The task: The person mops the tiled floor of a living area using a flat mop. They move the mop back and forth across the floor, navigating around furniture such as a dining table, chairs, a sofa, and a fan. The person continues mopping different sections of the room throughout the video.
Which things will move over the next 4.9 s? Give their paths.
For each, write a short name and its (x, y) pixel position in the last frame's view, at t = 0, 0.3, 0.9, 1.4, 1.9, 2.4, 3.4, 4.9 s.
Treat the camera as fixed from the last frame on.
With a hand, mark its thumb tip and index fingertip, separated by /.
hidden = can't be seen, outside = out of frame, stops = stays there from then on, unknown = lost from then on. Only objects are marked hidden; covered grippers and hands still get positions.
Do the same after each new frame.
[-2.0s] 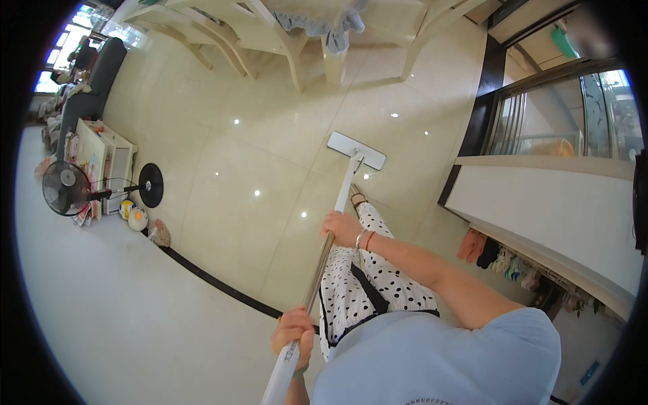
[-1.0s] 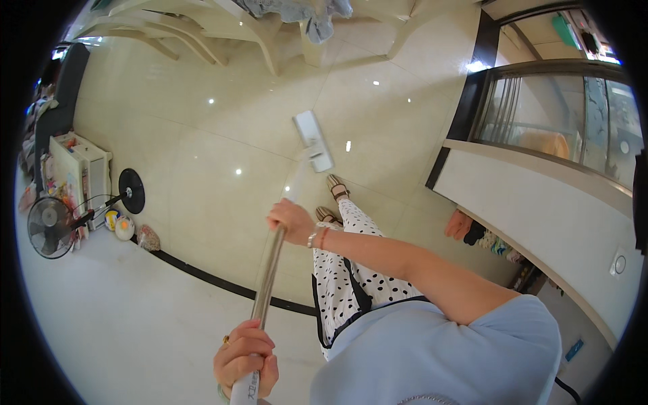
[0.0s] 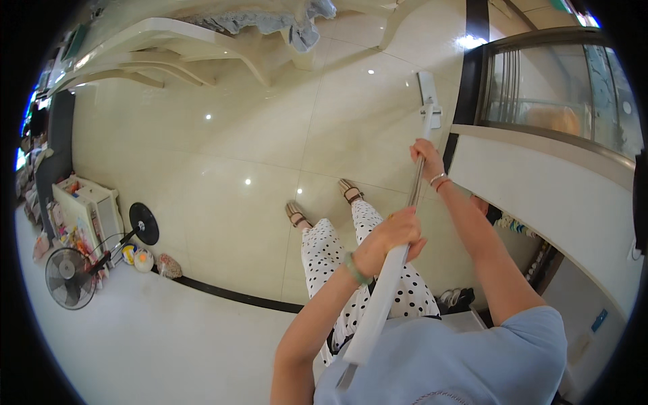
white flat mop with metal pole: (416, 182) (343, 187) (190, 260) (329, 220) (344, 258) (202, 274) (373, 289) (349, 267)
left hand: (419, 240)/(410, 244) (318, 252)/(309, 256) (176, 361)/(175, 363) (301, 299)/(290, 306) (316, 319)/(307, 325) (181, 370)/(170, 373) (351, 333)/(348, 333) (320, 317)/(309, 319)
right hand: (410, 151)/(416, 155) (356, 161)/(357, 162) (202, 242)/(205, 244) (340, 193)/(339, 192) (353, 231)/(357, 233) (204, 243)/(209, 245) (380, 261)/(383, 264) (360, 237)/(362, 240)

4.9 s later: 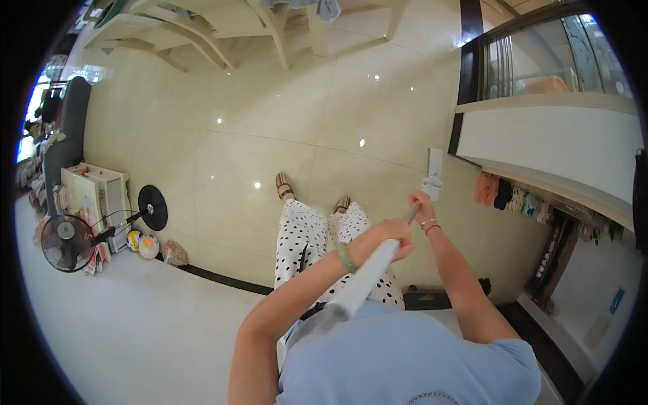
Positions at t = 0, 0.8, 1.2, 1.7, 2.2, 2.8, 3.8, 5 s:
white flat mop with metal pole: (412, 214) (188, 172) (209, 182) (376, 220) (273, 213) (213, 201) (324, 278) (271, 268)
left hand: (407, 248)/(398, 248) (132, 230)/(120, 233) (152, 247)/(140, 246) (354, 249)/(346, 247) (217, 243)/(208, 241) (151, 286)/(140, 274) (297, 304)/(293, 305) (214, 329)/(199, 319)
right hand: (408, 199)/(411, 201) (217, 165)/(219, 166) (234, 170)/(240, 172) (384, 208)/(389, 209) (295, 201)/(299, 204) (218, 187)/(230, 191) (334, 262)/(334, 267) (273, 240)/(275, 241)

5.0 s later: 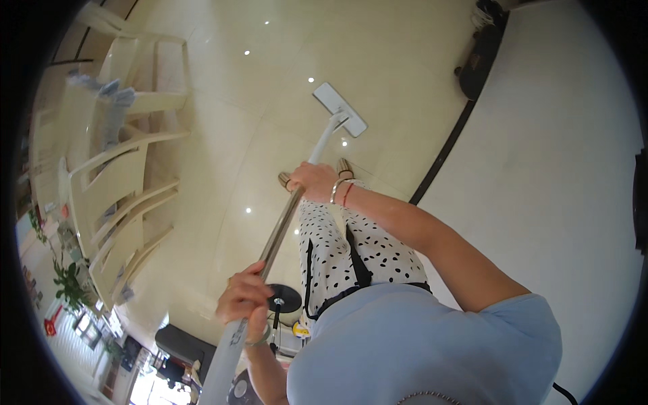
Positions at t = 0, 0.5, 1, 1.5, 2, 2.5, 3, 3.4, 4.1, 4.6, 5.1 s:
white flat mop with metal pole: (293, 204) (383, 164) (375, 201) (283, 229) (267, 232) (359, 195) (389, 198) (377, 218) (274, 232) (267, 229) (340, 216)
left hand: (267, 305)/(257, 311) (371, 200)/(368, 210) (365, 246)/(359, 252) (266, 329)/(259, 338) (285, 341)/(267, 344) (348, 272)/(336, 274) (378, 269)/(368, 271) (358, 283)/(351, 286) (268, 334)/(256, 341) (270, 335)/(252, 338) (316, 284)/(310, 286)
right hand: (294, 190)/(299, 189) (384, 144)/(389, 145) (374, 181)/(377, 182) (273, 198)/(281, 202) (256, 207)/(263, 207) (358, 170)/(359, 171) (378, 176)/(381, 177) (365, 197)/(368, 198) (260, 210)/(263, 210) (257, 207)/(257, 208) (334, 196)/(335, 196)

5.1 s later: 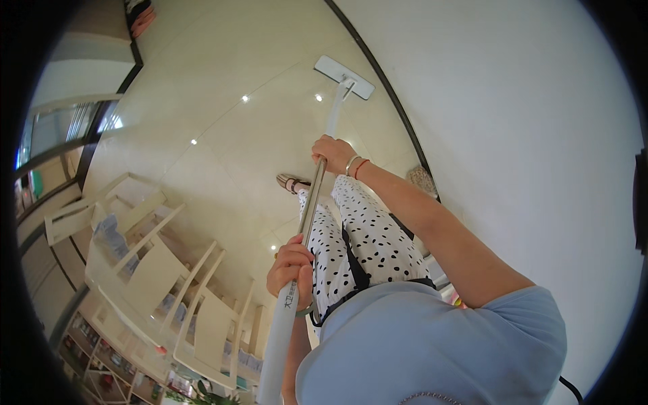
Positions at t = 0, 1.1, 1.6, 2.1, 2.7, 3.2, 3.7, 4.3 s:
white flat mop with metal pole: (318, 177) (365, 220) (300, 242) (257, 249) (246, 257) (246, 225) (271, 305) (333, 354)
left hand: (305, 264)/(304, 271) (361, 278)/(356, 284) (302, 322)/(292, 328) (295, 332)/(282, 343) (274, 350)/(261, 369) (251, 294)/(249, 308) (299, 362)/(302, 370) (355, 402)/outside
right hand: (319, 163)/(320, 162) (355, 212)/(357, 211) (294, 229)/(295, 229) (248, 228)/(260, 229) (250, 230)/(259, 221) (259, 189)/(258, 189) (278, 275)/(276, 276) (341, 324)/(339, 323)

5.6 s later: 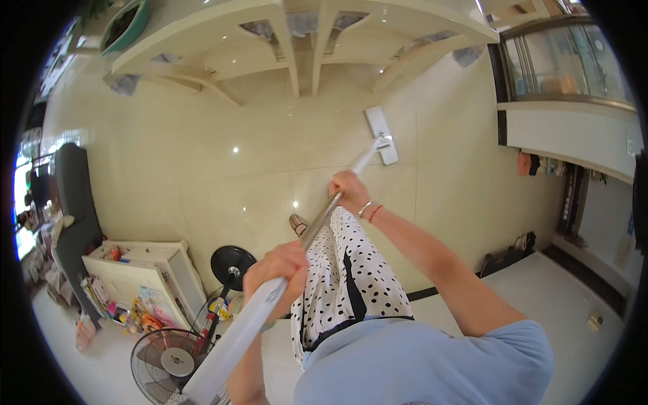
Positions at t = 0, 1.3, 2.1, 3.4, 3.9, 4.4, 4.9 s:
white flat mop with metal pole: (327, 212) (322, 191) (310, 192) (211, 164) (219, 196) (245, 300) (260, 285)
left hand: (305, 269)/(296, 279) (330, 283)/(312, 290) (308, 256)/(299, 267) (206, 223)/(194, 231) (217, 260)/(212, 268) (237, 370)/(240, 374) (238, 351)/(225, 354)
right hand: (333, 191)/(336, 192) (321, 159)/(328, 164) (317, 167)/(319, 167) (219, 134)/(225, 136) (230, 172)/(232, 172) (257, 274)/(257, 274) (277, 249)/(283, 251)

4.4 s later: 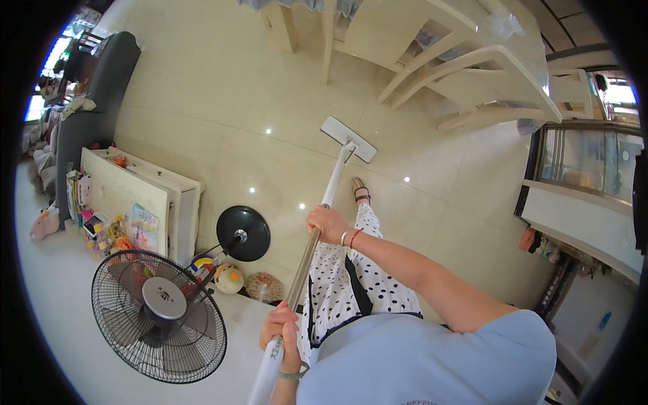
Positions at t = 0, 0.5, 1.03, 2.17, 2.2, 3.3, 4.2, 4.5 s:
white flat mop with metal pole: (311, 247) (357, 231) (374, 190) (280, 98) (286, 99) (378, 218) (344, 126) (437, 186)
left hand: (291, 323)/(290, 330) (353, 287)/(337, 288) (367, 217)/(361, 207) outside/(169, 16) outside/(171, 8) (370, 214)/(351, 215) (297, 19)/(278, 27) (445, 162)/(431, 162)
right hand: (312, 230)/(314, 230) (355, 210)/(361, 215) (365, 189)/(369, 194) (256, 111)/(256, 115) (258, 109)/(259, 113) (359, 206)/(362, 204) (324, 128)/(326, 130) (420, 177)/(418, 178)

